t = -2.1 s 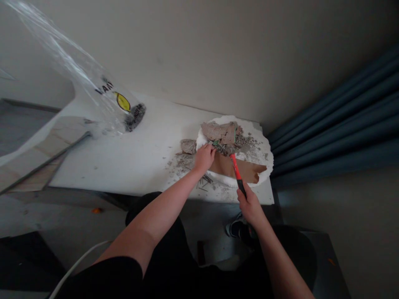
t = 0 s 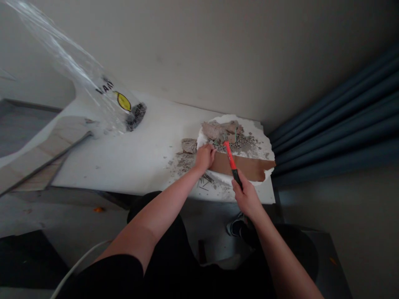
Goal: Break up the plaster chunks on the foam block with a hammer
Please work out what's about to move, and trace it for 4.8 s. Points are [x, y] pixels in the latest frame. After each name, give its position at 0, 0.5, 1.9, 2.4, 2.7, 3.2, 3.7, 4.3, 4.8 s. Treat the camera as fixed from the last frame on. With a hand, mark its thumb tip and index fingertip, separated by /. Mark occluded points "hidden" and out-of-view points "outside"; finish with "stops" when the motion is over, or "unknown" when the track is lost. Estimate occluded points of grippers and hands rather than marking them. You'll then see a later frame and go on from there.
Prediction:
red and black claw hammer: [233, 164] [234, 161] [238, 164] [239, 163] [239, 162] [253, 176] [250, 178] [245, 182] [244, 184]
left hand: [216, 150]/[216, 152] [217, 150]/[216, 152] [221, 169]/[215, 153] [221, 168]/[214, 153] [221, 168]/[214, 152] [222, 155]/[214, 153] [222, 156]/[220, 156] [219, 151]/[218, 154] [218, 151]/[218, 154]

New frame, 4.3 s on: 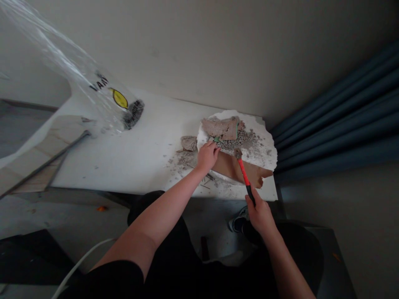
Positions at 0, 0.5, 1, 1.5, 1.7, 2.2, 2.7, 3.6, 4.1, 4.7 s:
red and black claw hammer: [246, 180] [245, 182] [244, 183] [248, 169] [243, 161] [236, 164] [245, 159] [244, 170] [235, 171] [242, 168]
left hand: [220, 149]/[218, 152] [218, 149]/[218, 152] [218, 149]/[218, 153] [218, 149]/[218, 152] [218, 149]/[218, 152] [219, 150]/[218, 153] [219, 151]/[218, 154] [224, 158]/[217, 152] stops
right hand: [248, 197]/[249, 184] [246, 198]/[248, 185] [245, 199]/[247, 186] [248, 186]/[246, 177] [245, 179]/[241, 168] [242, 179]/[237, 167] [245, 180]/[242, 166] [243, 189]/[242, 176] [238, 188]/[237, 175] [239, 190]/[240, 174]

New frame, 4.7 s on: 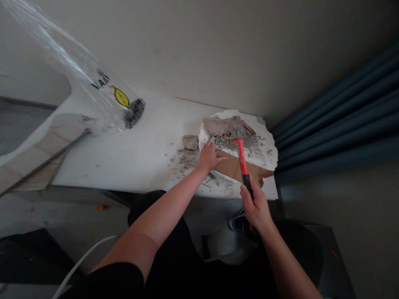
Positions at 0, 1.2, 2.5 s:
red and black claw hammer: [244, 167] [245, 183] [237, 171]
left hand: [226, 157]/[218, 151] [222, 151]/[219, 151] [220, 150]/[220, 150]
right hand: [241, 188]/[242, 173] [244, 200]/[246, 188] [238, 187]/[236, 177]

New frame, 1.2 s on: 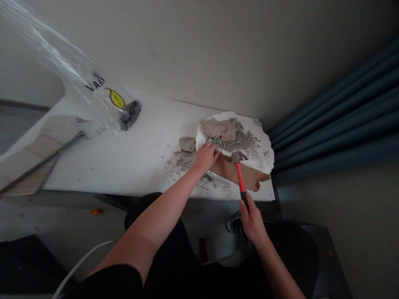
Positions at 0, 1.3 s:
red and black claw hammer: [242, 185] [234, 174]
right hand: [241, 202]/[243, 190] [235, 189]/[233, 179]

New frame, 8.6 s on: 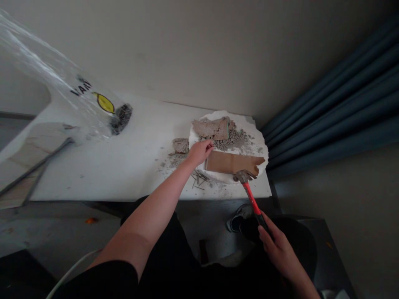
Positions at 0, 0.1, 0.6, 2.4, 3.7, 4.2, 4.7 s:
red and black claw hammer: [256, 207] [254, 202] [239, 159] [245, 161] [237, 163] [234, 168] [236, 167]
right hand: [261, 229]/[257, 212] [259, 224]/[256, 207] [239, 176]/[237, 166] [247, 177]/[245, 164] [238, 179]/[235, 169] [238, 186]/[234, 174] [235, 187]/[233, 174]

